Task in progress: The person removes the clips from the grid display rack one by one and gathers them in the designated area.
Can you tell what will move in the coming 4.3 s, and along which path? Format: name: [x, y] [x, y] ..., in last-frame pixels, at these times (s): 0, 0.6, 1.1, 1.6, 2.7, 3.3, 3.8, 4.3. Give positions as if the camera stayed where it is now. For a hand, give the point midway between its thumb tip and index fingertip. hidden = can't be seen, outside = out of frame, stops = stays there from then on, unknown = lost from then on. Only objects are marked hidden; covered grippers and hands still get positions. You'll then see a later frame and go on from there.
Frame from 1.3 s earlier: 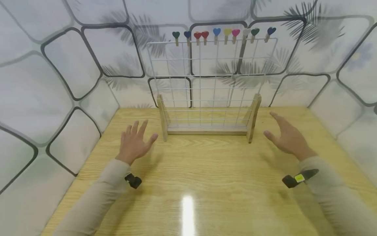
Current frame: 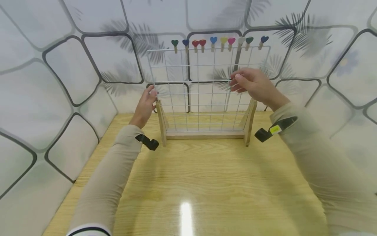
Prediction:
green heart clip: [175, 45] [175, 45] [175, 45] [175, 45] [175, 49] [176, 50] [175, 42] [184, 44]
right hand: [232, 78] [212, 66] [192, 49] [176, 39] [172, 43] [173, 43] [174, 35] [186, 47]

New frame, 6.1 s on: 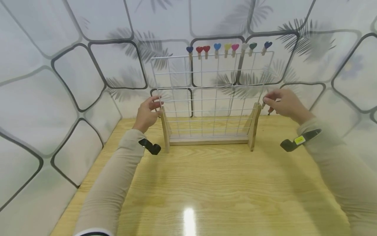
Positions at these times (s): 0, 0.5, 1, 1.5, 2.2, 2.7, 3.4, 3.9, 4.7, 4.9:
green heart clip: [264, 104] [271, 119] [271, 130] [271, 138] [269, 144] stops
right hand: [263, 100] [270, 114] [271, 126] [270, 135] [267, 140] [269, 140] [273, 117] [257, 98] [216, 62] [205, 52]

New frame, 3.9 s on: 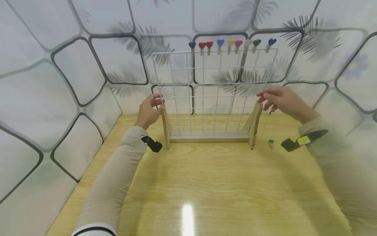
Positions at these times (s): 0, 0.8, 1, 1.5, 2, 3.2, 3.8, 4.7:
dark blue heart clip: [192, 47] [192, 47] [192, 47] [192, 47] [192, 47] [191, 41] [204, 45] [243, 72]
right hand: [259, 97] [219, 58] [208, 48] [192, 36] [191, 43] [189, 39] [204, 43] [242, 69]

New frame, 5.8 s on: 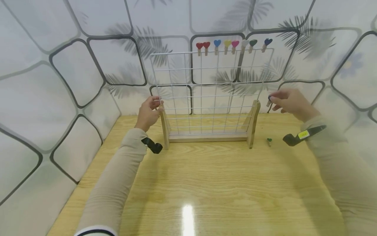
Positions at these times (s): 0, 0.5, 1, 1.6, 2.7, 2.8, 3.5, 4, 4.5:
dark blue heart clip: [270, 100] [271, 112] [274, 125] [276, 139] [275, 144] stops
left hand: [163, 103] [162, 103] [162, 103] [162, 111] [158, 118] [158, 117] [158, 105] [159, 102] [162, 103]
right hand: [268, 98] [271, 110] [273, 123] [275, 137] [277, 141] [278, 138] [270, 90] [237, 68] [212, 48]

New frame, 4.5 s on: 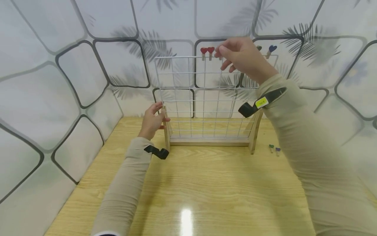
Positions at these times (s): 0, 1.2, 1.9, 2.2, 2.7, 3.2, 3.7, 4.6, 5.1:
red heart clip: [204, 52] [203, 53] [202, 48] [203, 50] [224, 63] [254, 92] [273, 117] [285, 147] [284, 151]
right hand: [217, 52] [201, 50] [201, 45] [203, 47] [225, 61] [253, 89] [273, 115] [283, 144] [282, 148]

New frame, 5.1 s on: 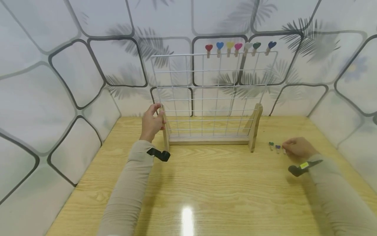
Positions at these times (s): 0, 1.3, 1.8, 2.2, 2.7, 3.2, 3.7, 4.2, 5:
red heart clip: [209, 50] [209, 50] [209, 50] [209, 50] [208, 50] [207, 44] [234, 69] [262, 99] [289, 136]
right hand: [282, 145] [245, 77] [220, 46] [207, 44] [206, 47] [208, 40] [232, 68] [262, 97] [286, 134]

